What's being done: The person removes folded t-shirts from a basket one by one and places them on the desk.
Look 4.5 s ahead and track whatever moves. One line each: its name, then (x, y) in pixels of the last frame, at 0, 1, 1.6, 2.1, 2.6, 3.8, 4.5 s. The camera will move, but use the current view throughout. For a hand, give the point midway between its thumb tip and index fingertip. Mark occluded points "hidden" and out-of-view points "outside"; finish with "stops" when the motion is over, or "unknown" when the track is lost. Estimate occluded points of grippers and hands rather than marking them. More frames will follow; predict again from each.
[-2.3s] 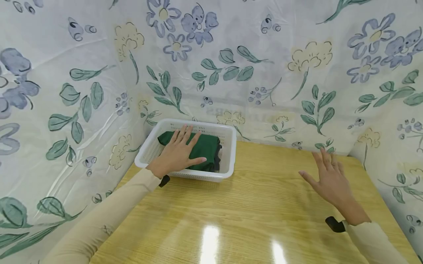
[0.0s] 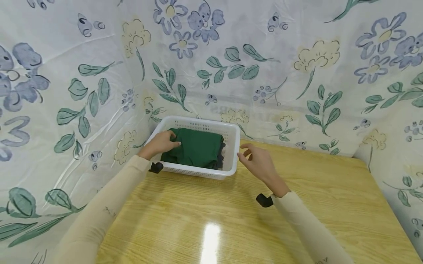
green folded t-shirt: (195, 147) (195, 147) (192, 148) (192, 148) (193, 147) (194, 146) (203, 144)
left hand: (168, 140) (164, 137) (164, 137) (166, 137) (171, 142) (171, 138) (180, 136)
right hand: (228, 150) (201, 146) (199, 142) (199, 138) (194, 146) (199, 143) (210, 142)

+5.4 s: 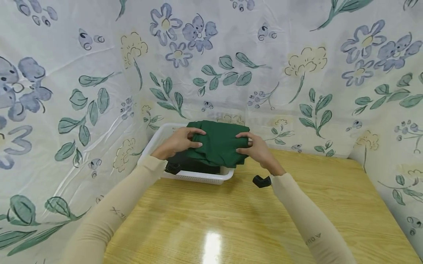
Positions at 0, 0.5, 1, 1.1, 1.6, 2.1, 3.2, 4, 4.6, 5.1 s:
green folded t-shirt: (219, 142) (229, 142) (241, 143) (244, 143) (255, 144) (266, 148) (272, 163) (269, 168) stops
left hand: (194, 139) (205, 138) (217, 139) (219, 139) (231, 140) (243, 143) (249, 158) (243, 164) (244, 165) (250, 162)
right hand: (225, 143) (237, 144) (249, 144) (251, 144) (263, 146) (273, 150) (273, 163) (272, 166) (274, 168) (275, 160)

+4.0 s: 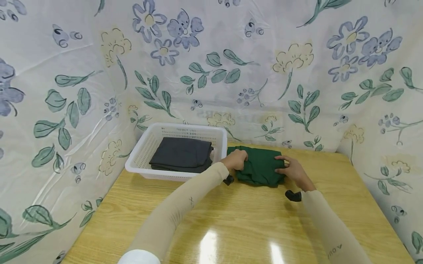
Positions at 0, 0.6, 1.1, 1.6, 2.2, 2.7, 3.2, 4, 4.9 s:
left hand: (234, 162) (235, 163) (241, 160) (231, 148) (212, 145) (198, 140) (183, 136) (168, 136) (155, 144)
right hand: (263, 163) (265, 165) (265, 157) (254, 152) (240, 149) (226, 147) (210, 147) (191, 150) (185, 156)

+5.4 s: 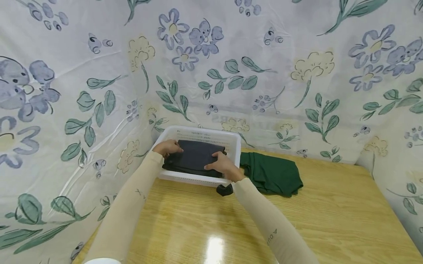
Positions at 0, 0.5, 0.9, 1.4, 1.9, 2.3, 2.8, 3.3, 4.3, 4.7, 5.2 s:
dark gray folded t-shirt: (195, 157) (195, 156) (196, 155) (196, 155) (198, 152) (202, 150) (209, 149) (218, 148) (238, 147) (246, 146) (256, 146)
left hand: (171, 149) (169, 148) (174, 150) (173, 150) (174, 145) (178, 144) (184, 141) (193, 141) (210, 139) (217, 140) (228, 141)
right hand: (197, 160) (199, 157) (196, 155) (196, 155) (200, 150) (203, 147) (211, 145) (222, 144) (243, 144) (251, 144) (263, 146)

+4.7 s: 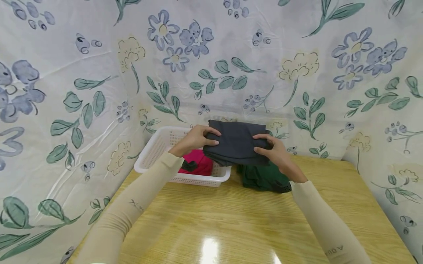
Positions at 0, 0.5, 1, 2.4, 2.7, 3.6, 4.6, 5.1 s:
dark gray folded t-shirt: (237, 142) (247, 143) (258, 146) (291, 158) (296, 163) (314, 171) (318, 177) (318, 178)
left hand: (209, 139) (220, 140) (229, 143) (262, 157) (268, 162) (286, 169) (289, 171) (286, 172)
right hand: (243, 142) (254, 144) (264, 146) (297, 160) (302, 164) (319, 171) (323, 177) (324, 179)

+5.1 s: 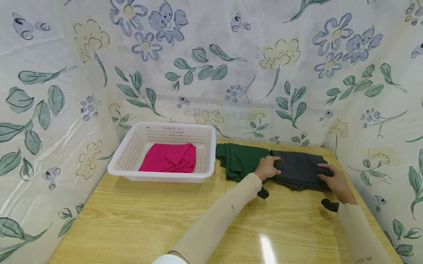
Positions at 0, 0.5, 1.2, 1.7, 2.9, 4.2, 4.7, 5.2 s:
left hand: (269, 164) (268, 166) (264, 159) (259, 155) (227, 148) (180, 139) (169, 138) (158, 139)
right hand: (305, 168) (307, 169) (302, 158) (287, 153) (245, 150) (202, 154) (188, 154) (178, 157)

